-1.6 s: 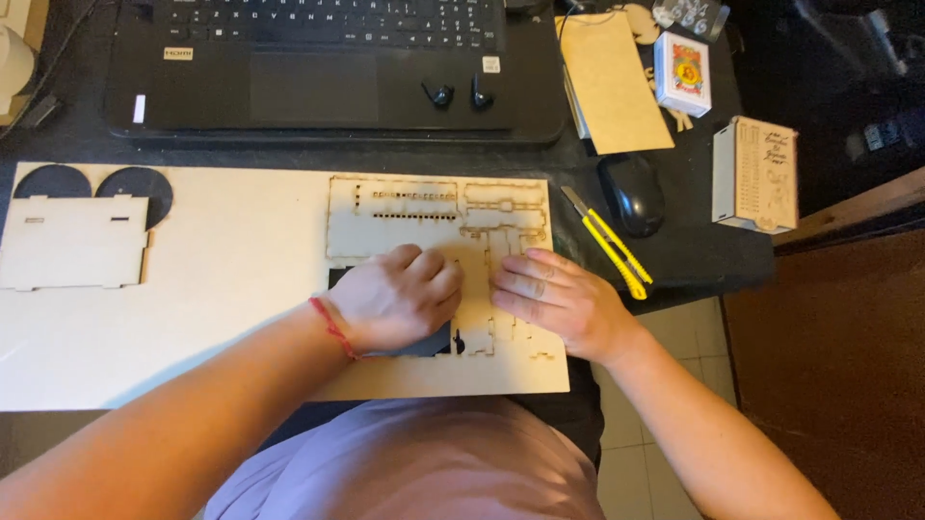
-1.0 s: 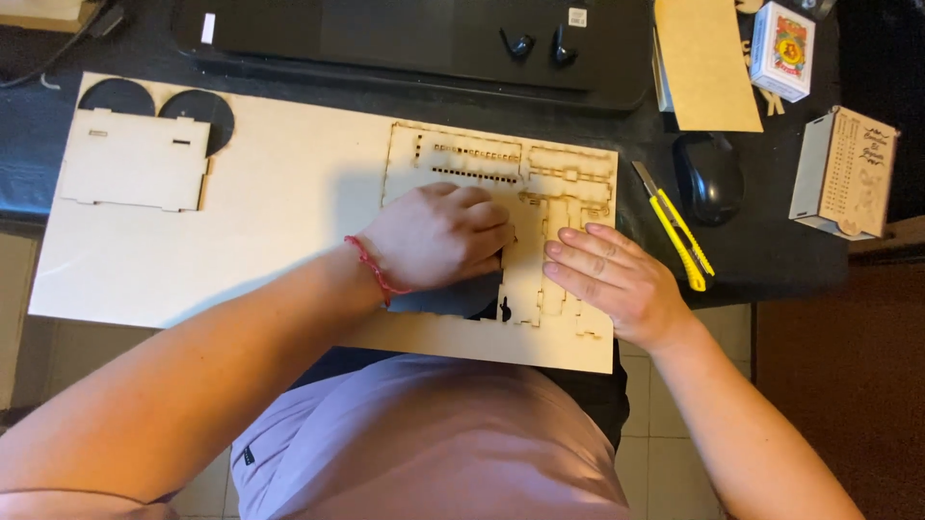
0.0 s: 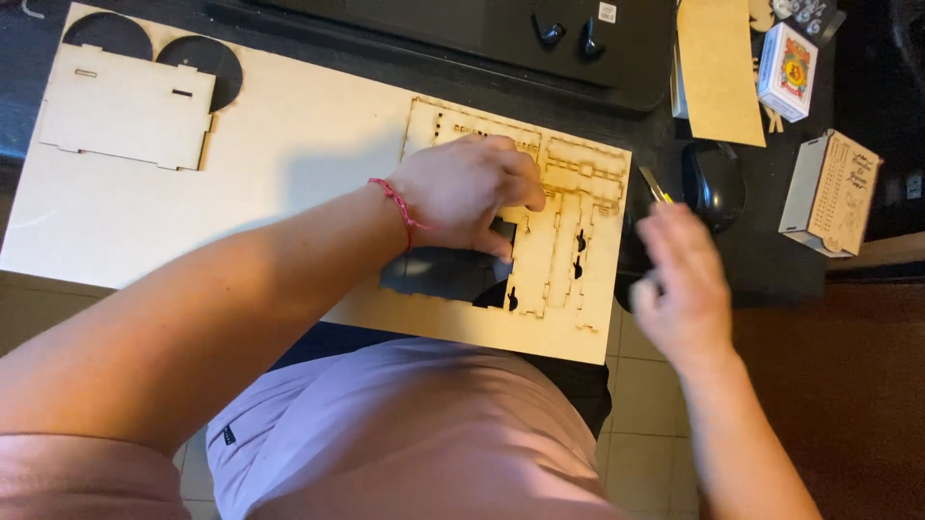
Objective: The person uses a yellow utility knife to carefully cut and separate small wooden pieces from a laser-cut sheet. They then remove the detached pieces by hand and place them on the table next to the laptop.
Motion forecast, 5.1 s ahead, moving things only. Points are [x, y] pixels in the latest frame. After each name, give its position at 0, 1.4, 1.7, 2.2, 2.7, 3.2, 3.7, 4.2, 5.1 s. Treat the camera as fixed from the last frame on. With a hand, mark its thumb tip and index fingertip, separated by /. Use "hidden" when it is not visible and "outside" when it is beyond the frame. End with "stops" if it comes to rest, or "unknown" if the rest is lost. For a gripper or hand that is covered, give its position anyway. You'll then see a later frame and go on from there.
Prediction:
yellow utility knife: [665, 199] [532, 306] [527, 307] [526, 306] [523, 305] [525, 306] [530, 309] [546, 312] [551, 309]
right hand: [655, 267]/[643, 226] [525, 269]/[517, 262] [520, 266]/[514, 269] [521, 266]/[516, 279] [521, 264]/[512, 266] [520, 264]/[510, 264] [523, 268]/[513, 274] [531, 274]/[534, 266] [535, 267]/[536, 265]

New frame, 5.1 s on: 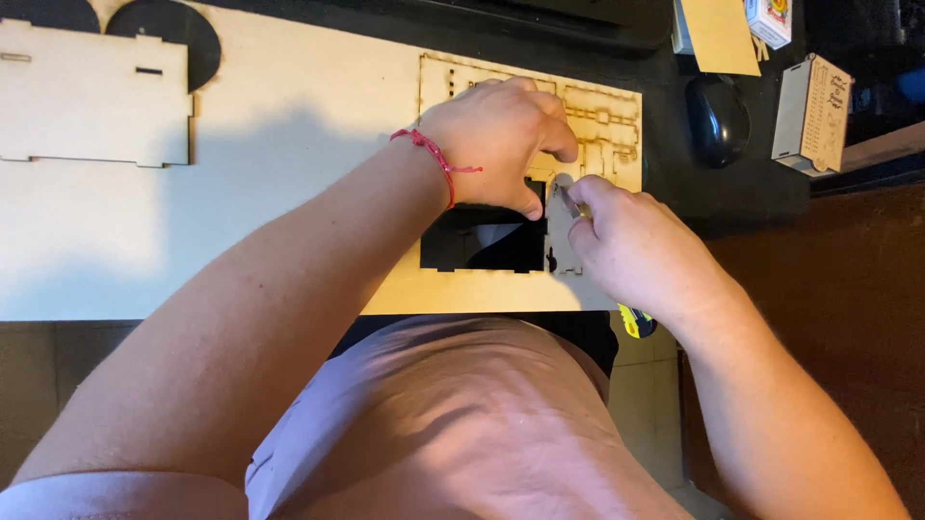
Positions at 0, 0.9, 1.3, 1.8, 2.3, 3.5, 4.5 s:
large laser-cut wooden sheet: [306, 166] [306, 166] [306, 166] [306, 191] [322, 182] [363, 157] [377, 181]
yellow utility knife: [606, 263] [607, 259] [632, 199] [673, 169] [697, 176] stops
left hand: [538, 219]/[567, 162] [522, 185]/[551, 110] [522, 182]/[541, 111] [523, 178]/[535, 121] [527, 173]/[529, 122] [776, 479]/[737, 464] [537, 386]/[542, 379]
right hand: [585, 223]/[577, 220] [589, 220]/[568, 180] [627, 194]/[593, 165] [651, 176]/[670, 132] [605, 261]/[615, 178] [712, 274]/[696, 260] [637, 271]/[646, 263]

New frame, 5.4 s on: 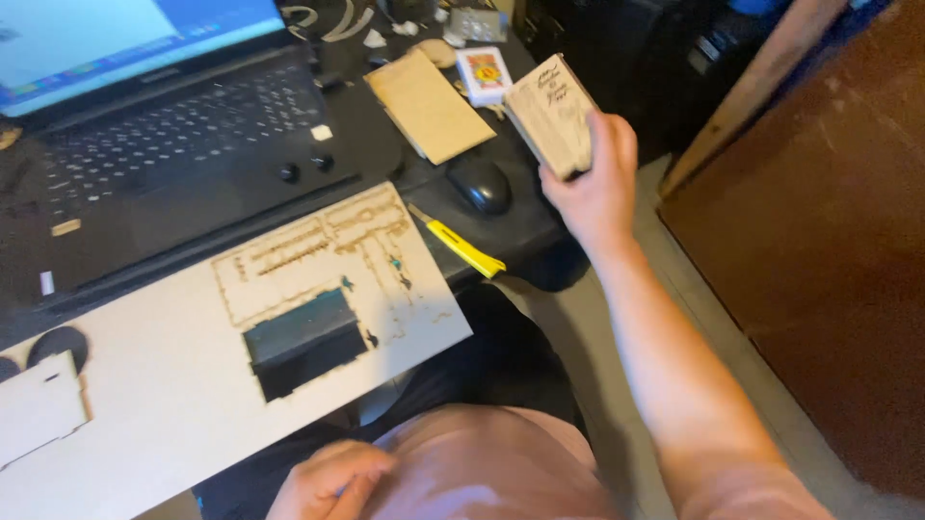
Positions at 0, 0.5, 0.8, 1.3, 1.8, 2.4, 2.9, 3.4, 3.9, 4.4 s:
engraved wooden box: [554, 117] [403, 244] [389, 243] [484, 174] [508, 167] [559, 151] stops
small wooden pieces: hidden hidden hidden hidden hidden [318, 434] [374, 402] [383, 410] [367, 434] hidden
left hand: [377, 468]/[393, 466] [308, 392]/[296, 300] [348, 422]/[364, 326] [378, 490]/[429, 436] outside/[408, 500] [314, 447]/[308, 411] [336, 445]/[345, 441] [333, 462]/[359, 447] [327, 475]/[358, 463] [385, 437]/[391, 431]
right hand: [545, 177]/[592, 121] [407, 337]/[484, 243] [397, 346]/[498, 240] [527, 304]/[487, 188] [600, 224]/[459, 205] [555, 193]/[581, 143] [405, 419]/[402, 381] [409, 395]/[416, 380] [383, 407]/[375, 405] [431, 378]/[412, 361]

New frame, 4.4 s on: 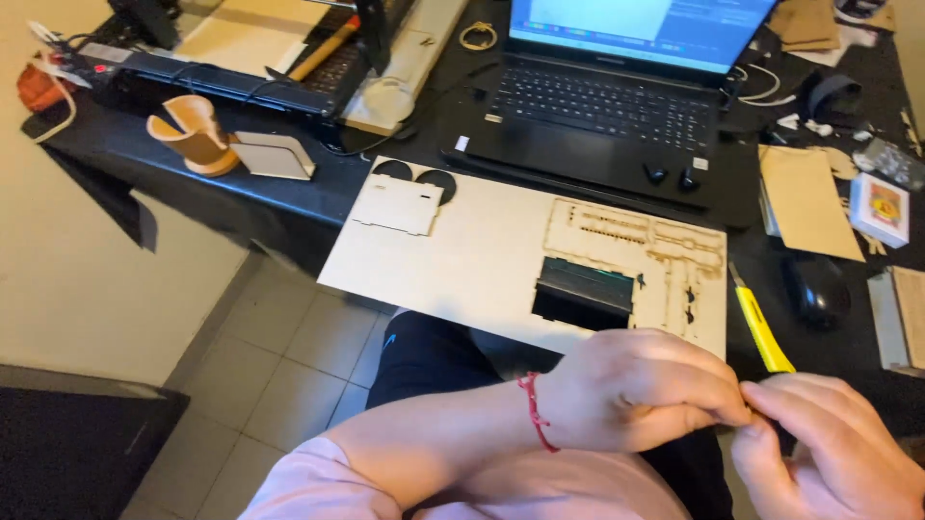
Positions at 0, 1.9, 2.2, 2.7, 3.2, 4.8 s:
left hand: [726, 416]/[749, 416] [422, 53]/[416, 61] [507, 163]/[510, 165] [609, 364]/[618, 352] [580, 373]/[606, 351] [555, 336]/[571, 332]

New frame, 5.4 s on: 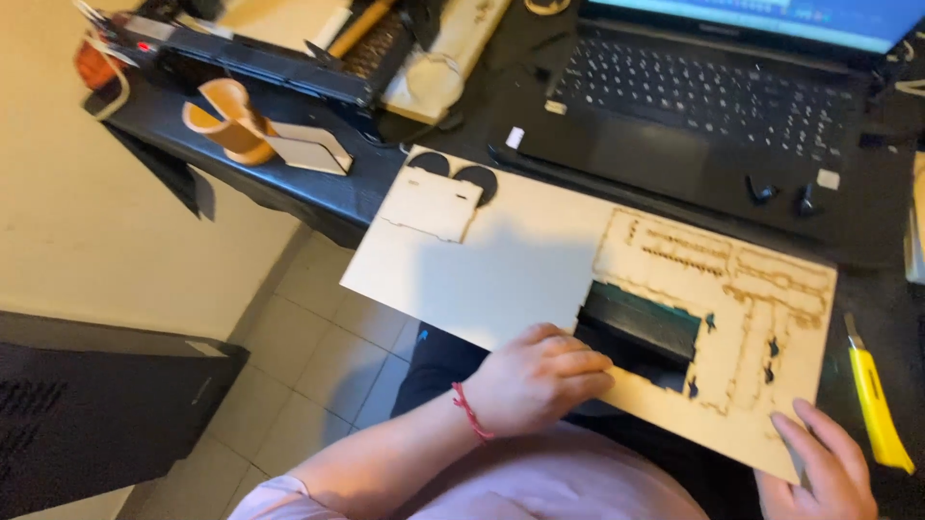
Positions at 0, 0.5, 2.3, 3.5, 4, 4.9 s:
large laser-cut wooden sheet: [578, 296] [579, 283] [616, 151] outside [591, 247] [585, 290]
white stool: hidden hidden hidden [582, 388] [608, 385] hidden
left hand: [600, 385]/[607, 384] [601, 390]/[620, 388] [568, 82]/[592, 85] [497, 39]/[517, 2] [545, 309]/[611, 286] [579, 347]/[601, 324]
right hand: [759, 432]/[778, 417] [775, 443]/[785, 425] outside [624, 420]/[643, 421] [635, 409]/[618, 408] [828, 381]/[836, 358]

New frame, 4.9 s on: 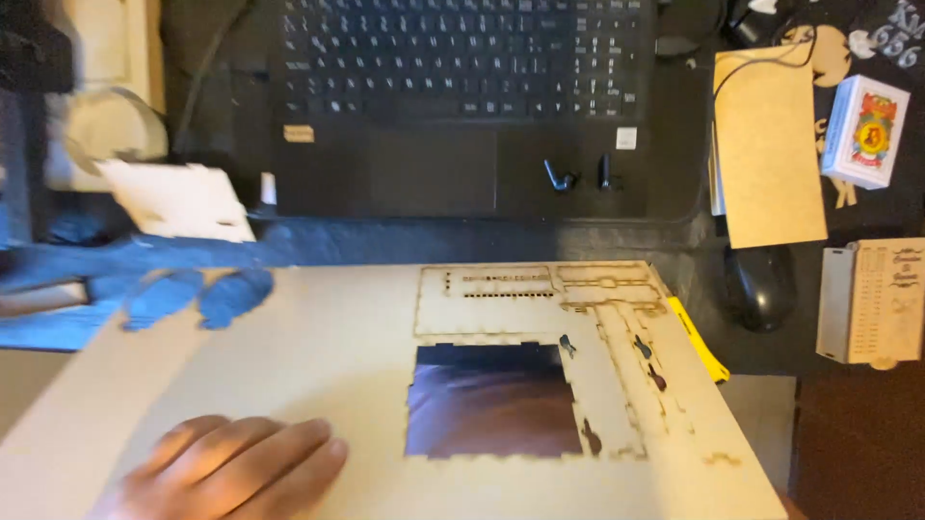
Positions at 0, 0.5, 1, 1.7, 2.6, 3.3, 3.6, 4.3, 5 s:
large laser-cut wooden sheet: [387, 390] [395, 370] [400, 370] [394, 369] [471, 387] [498, 416] [488, 413] [466, 408] [357, 352]
wooden panel with two slots: [176, 201] [176, 201] [176, 201] [176, 201] [202, 210] [161, 221] [179, 298] [278, 400] [429, 349]
left hand: [298, 492]/[333, 445] [298, 491]/[346, 447] [323, 480]/[362, 445] [357, 473]/[388, 435] [163, 238]/[183, 168] [111, 213]/[136, 224] [139, 320]/[146, 319] [210, 418]/[231, 419] [441, 406]/[445, 358]
right hand: [684, 393]/[681, 366] outside/[691, 518] outside [717, 514]/[682, 490] [803, 498]/[733, 506] [756, 511]/outside unknown

